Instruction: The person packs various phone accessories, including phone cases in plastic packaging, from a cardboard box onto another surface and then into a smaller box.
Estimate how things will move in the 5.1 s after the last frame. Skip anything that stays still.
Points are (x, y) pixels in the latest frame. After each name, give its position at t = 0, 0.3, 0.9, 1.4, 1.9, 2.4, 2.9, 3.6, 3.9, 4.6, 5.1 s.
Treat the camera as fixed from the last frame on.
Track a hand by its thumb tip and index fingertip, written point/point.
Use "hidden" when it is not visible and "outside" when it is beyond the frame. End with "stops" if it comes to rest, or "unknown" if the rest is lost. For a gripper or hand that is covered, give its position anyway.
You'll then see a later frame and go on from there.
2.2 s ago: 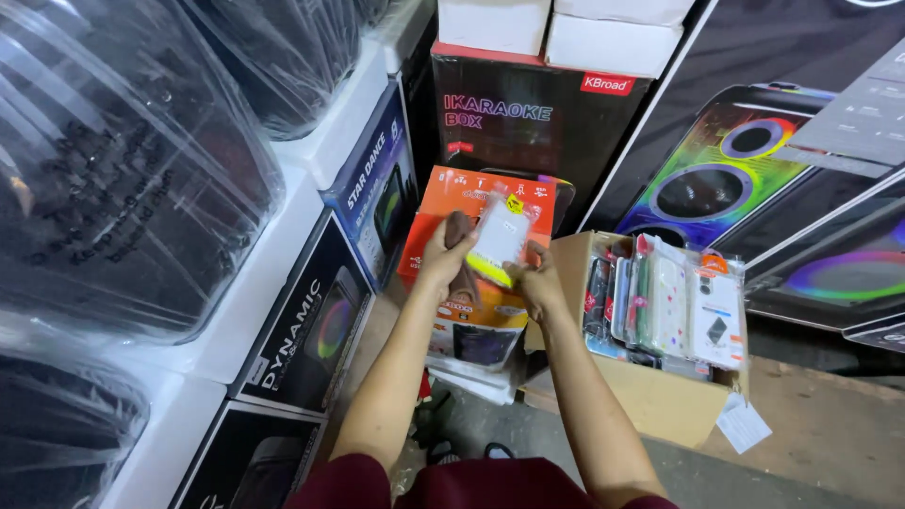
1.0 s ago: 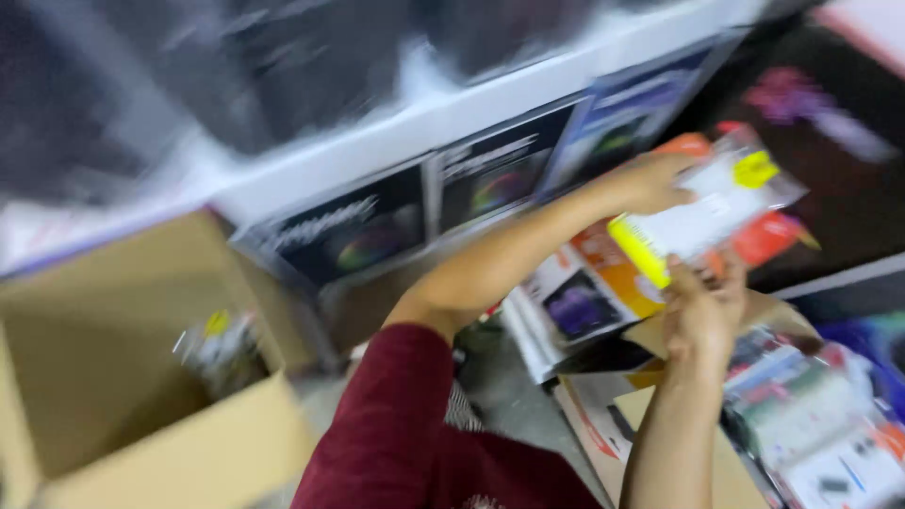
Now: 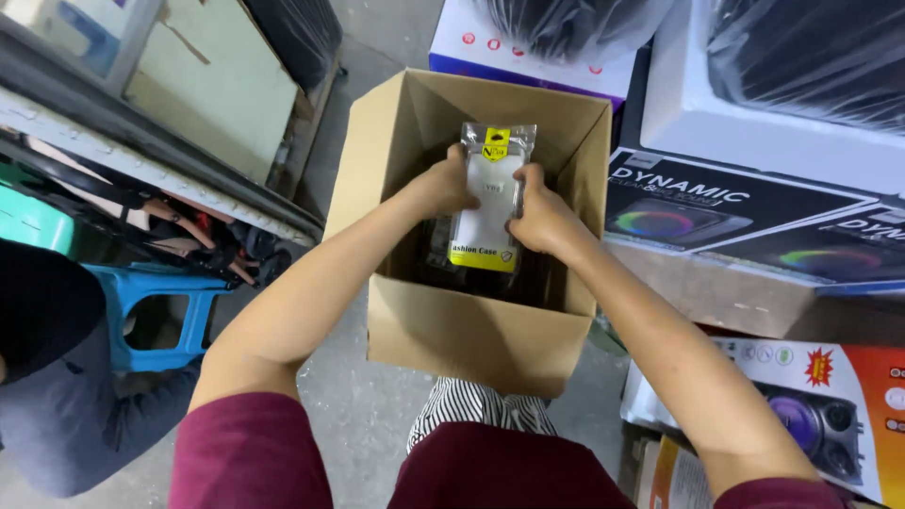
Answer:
clear phone case in yellow-labelled packet: (489, 198) (517, 219) (575, 245) hidden hidden hidden hidden hidden hidden hidden hidden
left hand: (476, 203)/(454, 153) (500, 219)/(494, 191) (592, 224)/(566, 214) outside outside outside outside outside outside outside outside
right hand: (513, 221)/(520, 180) (532, 220)/(548, 188) (828, 248)/(867, 204) outside outside outside outside outside outside outside outside

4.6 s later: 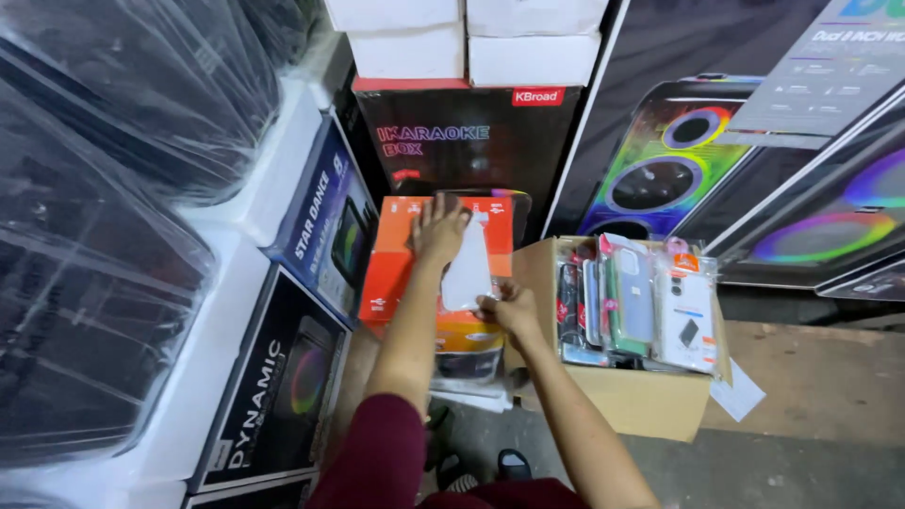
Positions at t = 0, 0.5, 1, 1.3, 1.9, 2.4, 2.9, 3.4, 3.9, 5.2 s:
brown wiping cloth: (441, 215) (448, 218) (457, 272) (418, 273) (449, 237) (457, 231) (444, 272) (470, 250) (462, 247) (405, 241)
packaged white phone case with pink dots: (465, 262) (468, 267) (463, 251) (484, 262) (478, 265) (476, 268) (457, 245) (471, 248) (471, 243) (309, 433)
left hand: (464, 215)/(460, 202) (469, 224)/(461, 207) (489, 293)/(458, 240) (442, 269)/(408, 246) (468, 240)/(464, 217) (474, 235)/(471, 214) (480, 280)/(466, 253) (496, 252)/(492, 233) (494, 257)/(495, 235) (290, 448)/(251, 430)
right hand: (477, 300)/(486, 288) (476, 298)/(483, 292) (490, 277)/(474, 270) (472, 291)/(512, 261) (472, 292)/(490, 269) (475, 291)/(489, 270) (486, 258)/(468, 257) (483, 292)/(491, 274) (491, 284)/(493, 270) (370, 478)/(339, 432)

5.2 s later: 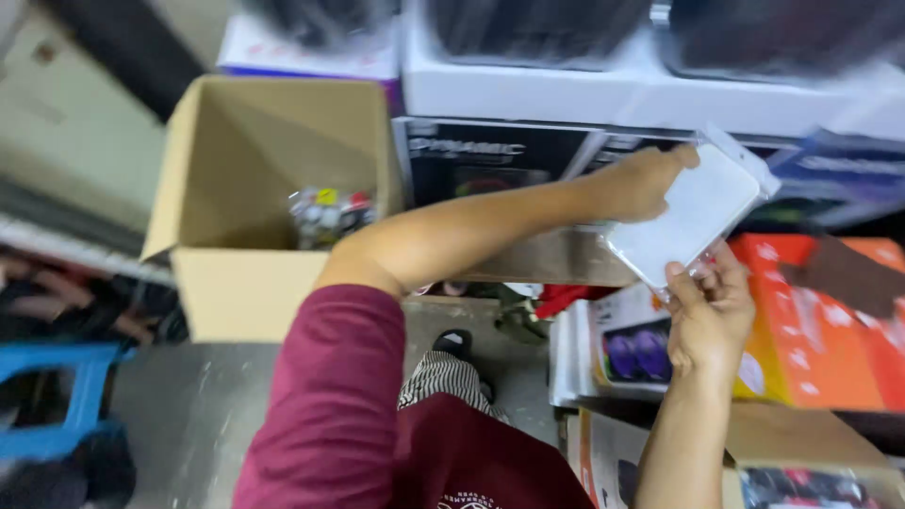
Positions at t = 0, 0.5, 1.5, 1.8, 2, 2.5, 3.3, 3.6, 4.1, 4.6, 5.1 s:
brown wiping cloth: (848, 276) (848, 276) (848, 276) (848, 276) (848, 276) (848, 276) (848, 276) (885, 284) (900, 389) (885, 391) (893, 372)
packaged white phone case with pink dots: (689, 212) (312, 152) (315, 239) (315, 239) hidden hidden hidden hidden hidden hidden hidden
packaged light blue phone case: outside outside outside outside outside outside outside (861, 369) (872, 350) (864, 349) (862, 348)
left hand: (658, 200)/(690, 162) (285, 170)/(280, 106) (291, 171)/(296, 166) (438, 210)/(487, 198) (568, 292)/(593, 276) outside (830, 478)/(854, 476) (871, 318)/outside (860, 414)/(877, 422) (870, 411)/(868, 414) (871, 401)/(885, 394)
right hand: (677, 274)/(710, 239) (332, 196)/(328, 139) (311, 110)/(310, 67) (564, 165)/(586, 124) (707, 317)/(741, 301) outside outside (829, 401)/(863, 421) (805, 398)/(800, 398) (809, 397)/(816, 400) (815, 406)/(821, 410)

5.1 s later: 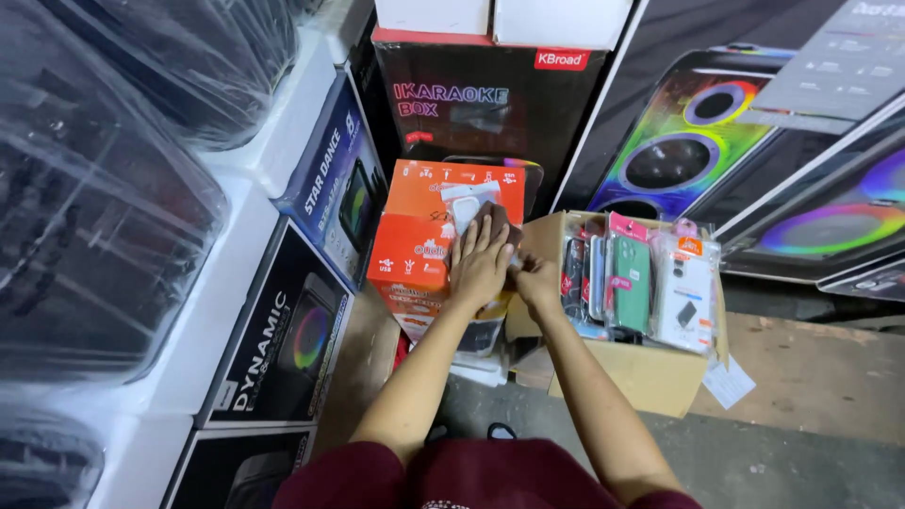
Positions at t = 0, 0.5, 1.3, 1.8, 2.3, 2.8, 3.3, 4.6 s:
brown wiping cloth: (489, 226) (422, 222) (462, 188) (468, 187) (408, 220) (439, 229) (471, 200) (419, 232)
packaged light blue phone case: (471, 219) (456, 232) (472, 233) (464, 237) (454, 241) (461, 232) (465, 241) (468, 234)
left hand: (509, 247)/(505, 227) (444, 237)/(420, 216) (476, 200)/(470, 173) (479, 202)/(482, 181) (414, 239)/(421, 215) (441, 231)/(446, 199) (479, 210)/(480, 189) (438, 237)/(409, 200)
right hand: (511, 264)/(515, 257) (493, 268)/(505, 240) (489, 270)/(492, 254) (485, 264)/(492, 247) (469, 305)/(473, 266) (480, 266)/(494, 254) (483, 262)/(489, 256) (476, 265)/(484, 261)

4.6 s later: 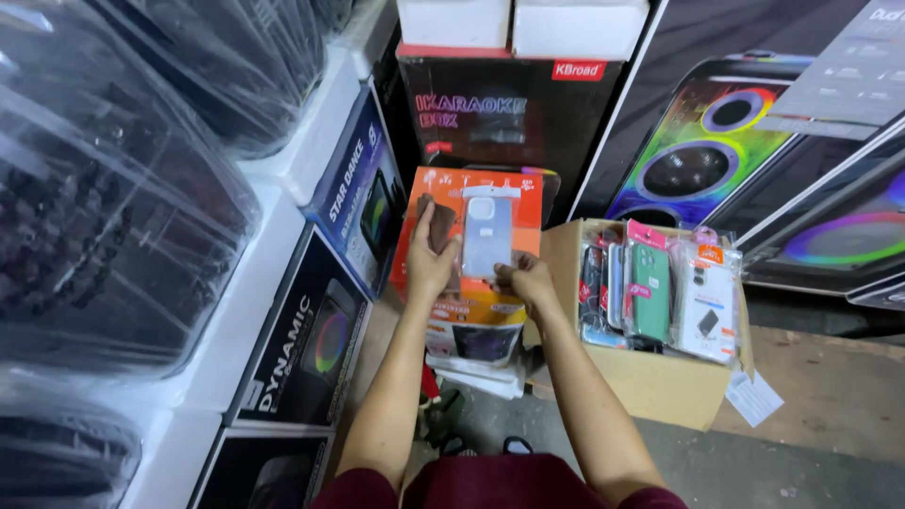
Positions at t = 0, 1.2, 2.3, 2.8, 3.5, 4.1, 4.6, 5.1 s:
brown wiping cloth: (440, 233) (482, 230) (424, 219) stops
packaged light blue phone case: (488, 233) (483, 222) (486, 235) outside outside outside hidden hidden
left hand: (459, 237)/(431, 201) (499, 238)/(499, 216) (476, 252)/(462, 246) outside outside outside outside (634, 317)/(619, 289)
right hand: (496, 266)/(503, 263) (494, 269)/(496, 263) (500, 290)/(505, 273) outside/(308, 508) outside outside (388, 409)/(374, 377) (667, 317)/(670, 309)

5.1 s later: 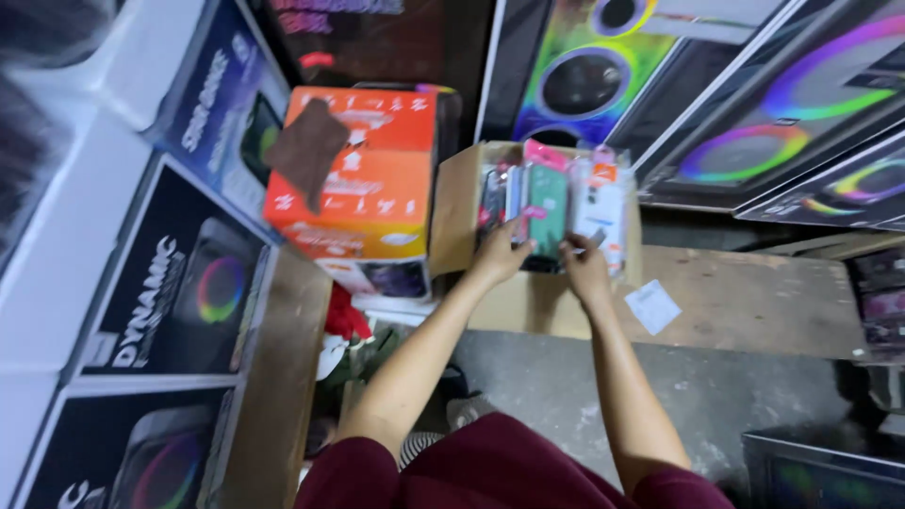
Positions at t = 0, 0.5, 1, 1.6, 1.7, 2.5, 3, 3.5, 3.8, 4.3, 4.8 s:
brown wiping cloth: (307, 150) (307, 150) (307, 150) (322, 145) (297, 87) (404, 129) (395, 109) (369, 163) (331, 163) (397, 123) (387, 113)
green phone case in pink-topped packet: (544, 206) (542, 205) (448, 150) (400, 153) (398, 156) (405, 165) (406, 155) (385, 137) (379, 149) (397, 171) (387, 165)
left hand: (533, 246)/(522, 220) (530, 242)/(517, 221) (396, 148)/(392, 129) (322, 127)/(294, 112) (318, 94)/(288, 78) (396, 134)/(413, 102) (409, 126)/(411, 105) (395, 159)/(372, 139) (342, 143)/(319, 147) (420, 139)/(428, 125) (413, 121)/(420, 111)
right hand: (564, 244)/(569, 236) (543, 258)/(546, 240) (461, 194)/(473, 183) (417, 195)/(432, 179) (416, 195)/(429, 181) (417, 195)/(430, 181) (416, 195)/(424, 182) (412, 159)/(410, 160) (396, 189)/(417, 169) (409, 200)/(420, 194) (400, 195)/(409, 186)

